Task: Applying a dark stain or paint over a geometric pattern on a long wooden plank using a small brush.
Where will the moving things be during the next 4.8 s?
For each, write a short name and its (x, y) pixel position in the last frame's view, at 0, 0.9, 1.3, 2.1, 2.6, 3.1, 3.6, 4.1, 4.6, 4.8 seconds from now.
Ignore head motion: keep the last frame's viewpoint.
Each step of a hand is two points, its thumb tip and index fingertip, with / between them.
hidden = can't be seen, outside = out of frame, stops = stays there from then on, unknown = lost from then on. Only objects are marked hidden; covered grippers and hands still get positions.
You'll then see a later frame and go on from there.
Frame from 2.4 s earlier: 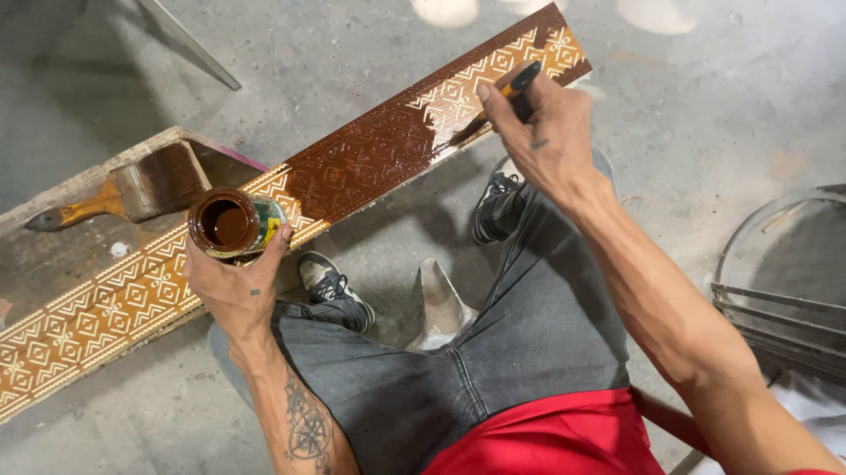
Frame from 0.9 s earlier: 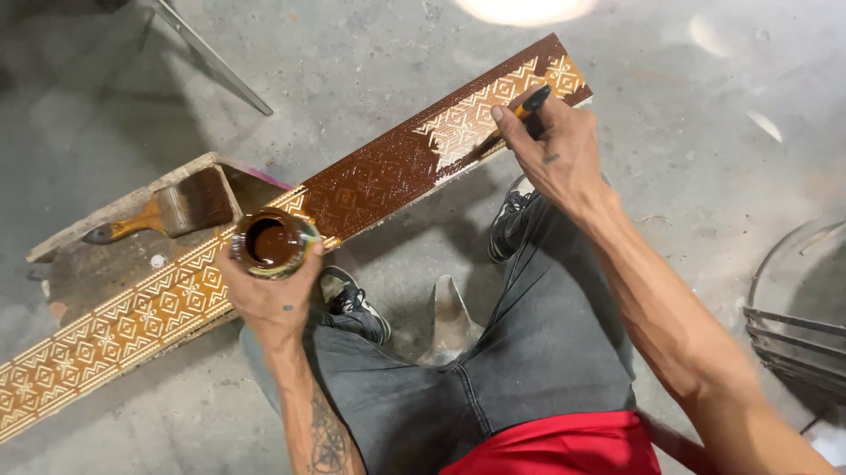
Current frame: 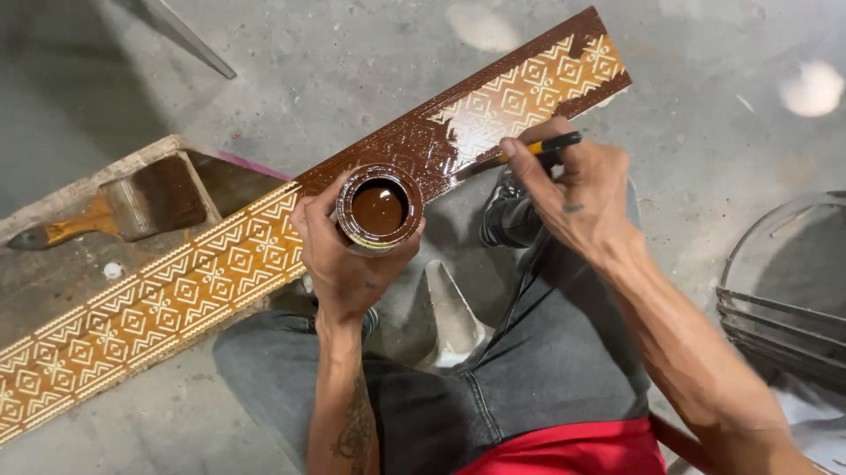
small can of brown paint: (379, 210) (372, 204) (372, 203) (367, 202) (364, 197) (366, 199) (378, 198) (395, 212) stops
small brush with yellow and black handle: (520, 152) (556, 133) (539, 144) (563, 122) (558, 129) (565, 126) (600, 127) (426, 216) (475, 205) (493, 202)
left hand: (415, 223)/(349, 178) (411, 221)/(343, 181) (411, 218)/(343, 180) (408, 218)/(338, 178) (409, 216)/(336, 177) (409, 216)/(336, 178) (417, 220)/(346, 175) (428, 235)/(365, 183) stops
right hand: (510, 150)/(522, 154) (545, 125)/(555, 138) (528, 136)/(541, 143) (550, 113)/(558, 124) (548, 118)/(555, 125) (552, 113)/(558, 118) (597, 116)/(598, 112) (425, 232)/(421, 212) (468, 211)/(476, 206) (491, 204)/(499, 204)

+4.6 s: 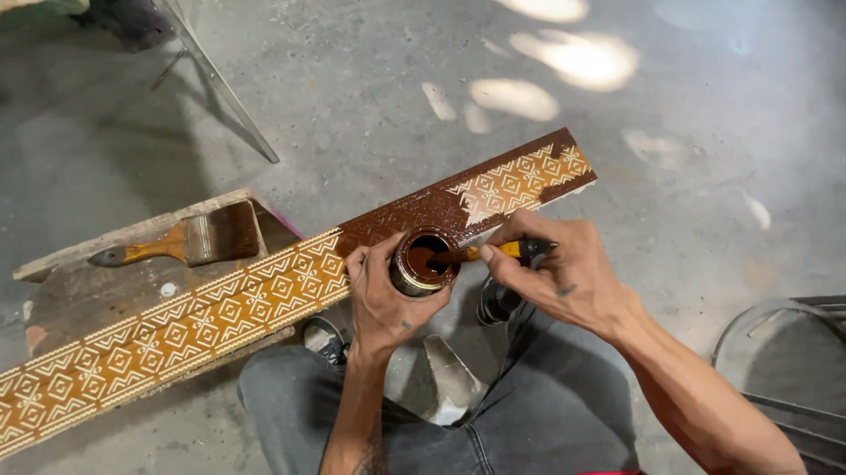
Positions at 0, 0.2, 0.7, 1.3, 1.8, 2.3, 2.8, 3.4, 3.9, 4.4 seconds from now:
small can of brown paint: (424, 261) (422, 260) (415, 255) (405, 253) stops
small brush with yellow and black handle: (494, 251) (508, 250) (604, 163) (572, 178) (601, 169) (554, 190) (595, 170) (593, 172) (543, 191) (591, 168)
left hand: (448, 281)/(399, 237) (447, 284)/(397, 237) (440, 277)/(392, 231) (435, 268)/(387, 229) (433, 268)/(383, 230) stops
right hand: (489, 254)/(494, 253) (507, 251)/(512, 252) (619, 150)/(615, 159) (570, 167)/(573, 175) (605, 155)/(609, 161) (547, 183)/(555, 193) (593, 154)/(597, 164) (590, 157)/(599, 171) (539, 182)/(550, 193) (584, 156)/(594, 169)

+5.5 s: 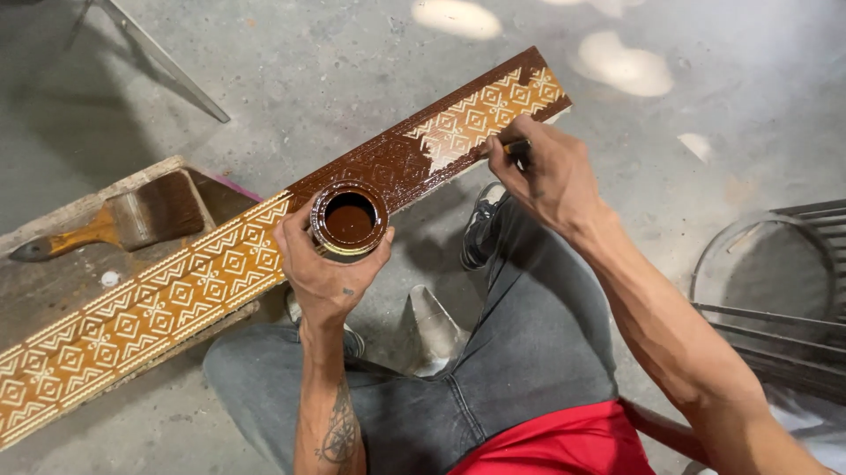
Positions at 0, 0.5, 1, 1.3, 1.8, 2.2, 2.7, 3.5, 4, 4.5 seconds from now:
small can of brown paint: (349, 222) (367, 216) (374, 215) (384, 227) (380, 226) (379, 231) (360, 240) (356, 239) stops
small brush with yellow and black handle: (514, 148) (538, 168) (460, 217) (413, 238) (480, 200) (481, 209) (569, 112) (530, 123) (525, 112) (516, 133)
left hand: (387, 235)/(320, 200) (396, 235)/(329, 191) (404, 242)/(334, 197) (407, 252)/(345, 201) (405, 254)/(346, 198) (406, 260)/(355, 196) (395, 252)/(335, 207) (391, 248)/(338, 205) stops
right hand: (496, 140)/(512, 147) (542, 164)/(550, 148) (456, 270)/(467, 248) (402, 249)/(407, 229) (478, 197)/(485, 184) (496, 206)/(497, 194) (578, 109)/(572, 107) (533, 124)/(532, 116) (528, 114)/(530, 108) (517, 130)/(517, 124)

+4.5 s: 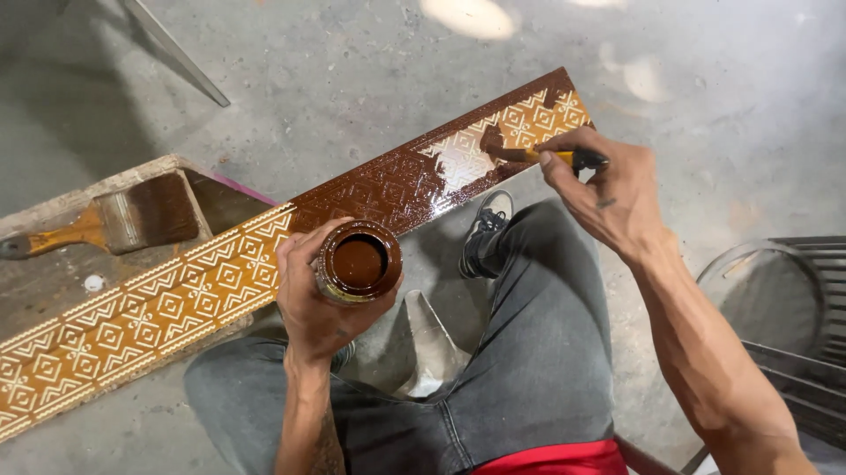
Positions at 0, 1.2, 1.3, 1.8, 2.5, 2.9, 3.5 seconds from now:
small can of brown paint: (358, 263) (355, 257) (355, 257) (354, 252) stops
small brush with yellow and black handle: (545, 157) (553, 142) (563, 140) (569, 134) (537, 151) (543, 143) (554, 142)
left hand: (395, 274)/(342, 228) (395, 271)/(337, 220) (393, 268)/(335, 219) (391, 264)/(335, 217) stops
right hand: (546, 154)/(546, 146) (556, 138)/(559, 136) (568, 135)/(571, 135) (573, 127)/(576, 126) (543, 148)/(547, 147) (546, 138)/(550, 137) (556, 135)/(563, 137)

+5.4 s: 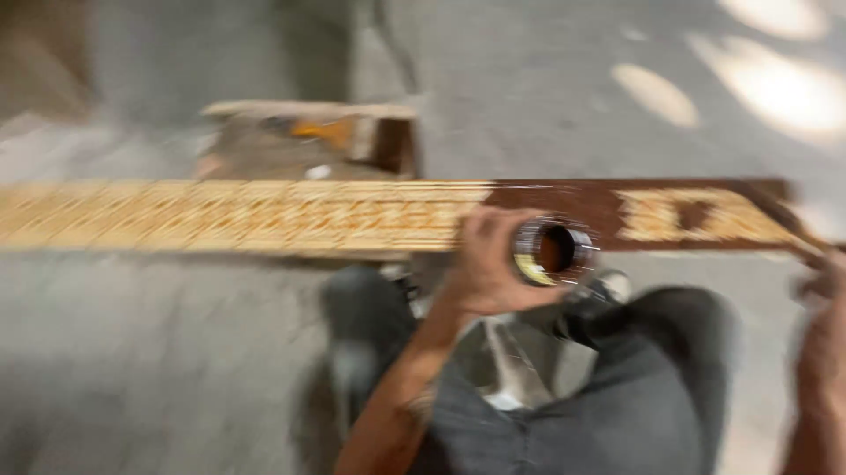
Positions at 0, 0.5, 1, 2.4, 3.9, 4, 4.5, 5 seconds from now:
small can of brown paint: (551, 251) (590, 267) (534, 257) (505, 211) (552, 281) (553, 276) (546, 254) (505, 252)
small brush with yellow and black handle: (813, 240) hidden hidden (685, 237) (640, 303) (649, 303) (730, 294) (766, 255)
left hand: (558, 292)/(535, 213) (602, 320)/(565, 236) (569, 290)/(514, 225) (537, 237)/(494, 183) (555, 319)/(543, 247) (556, 316)/(544, 245) (554, 291)/(543, 218) (532, 278)/(503, 217)

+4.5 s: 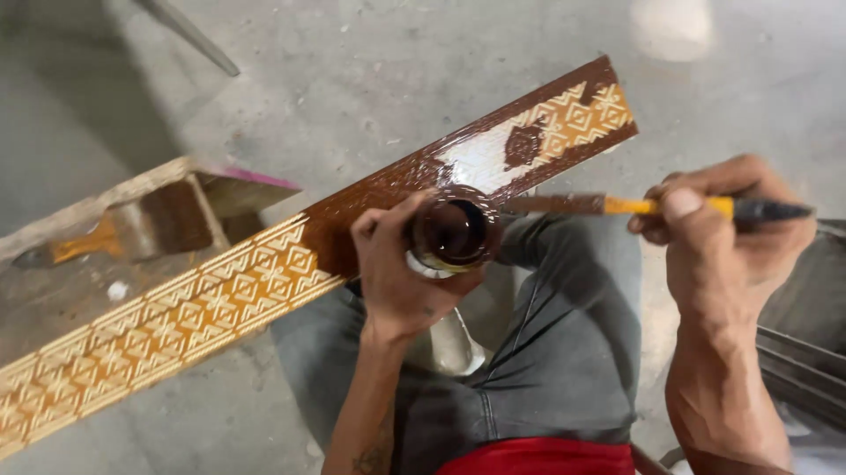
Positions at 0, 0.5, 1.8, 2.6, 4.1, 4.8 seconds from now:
small can of brown paint: (452, 234) (407, 253) (403, 244) (403, 240) (411, 232) (436, 214)
small brush with yellow and black handle: (654, 207) (669, 124) (636, 121) (596, 158) (572, 156) (573, 180)
left hand: (478, 266)/(429, 197) (450, 261)/(384, 219) (443, 260)/(381, 219) (444, 258)/(380, 215) (454, 244)/(385, 207) (466, 254)/(395, 191)
right hand: (672, 188)/(669, 198) (683, 113)/(677, 114) (643, 112)/(641, 112) (595, 151)/(596, 146) (556, 216)/(567, 167) (634, 204)/(653, 172)

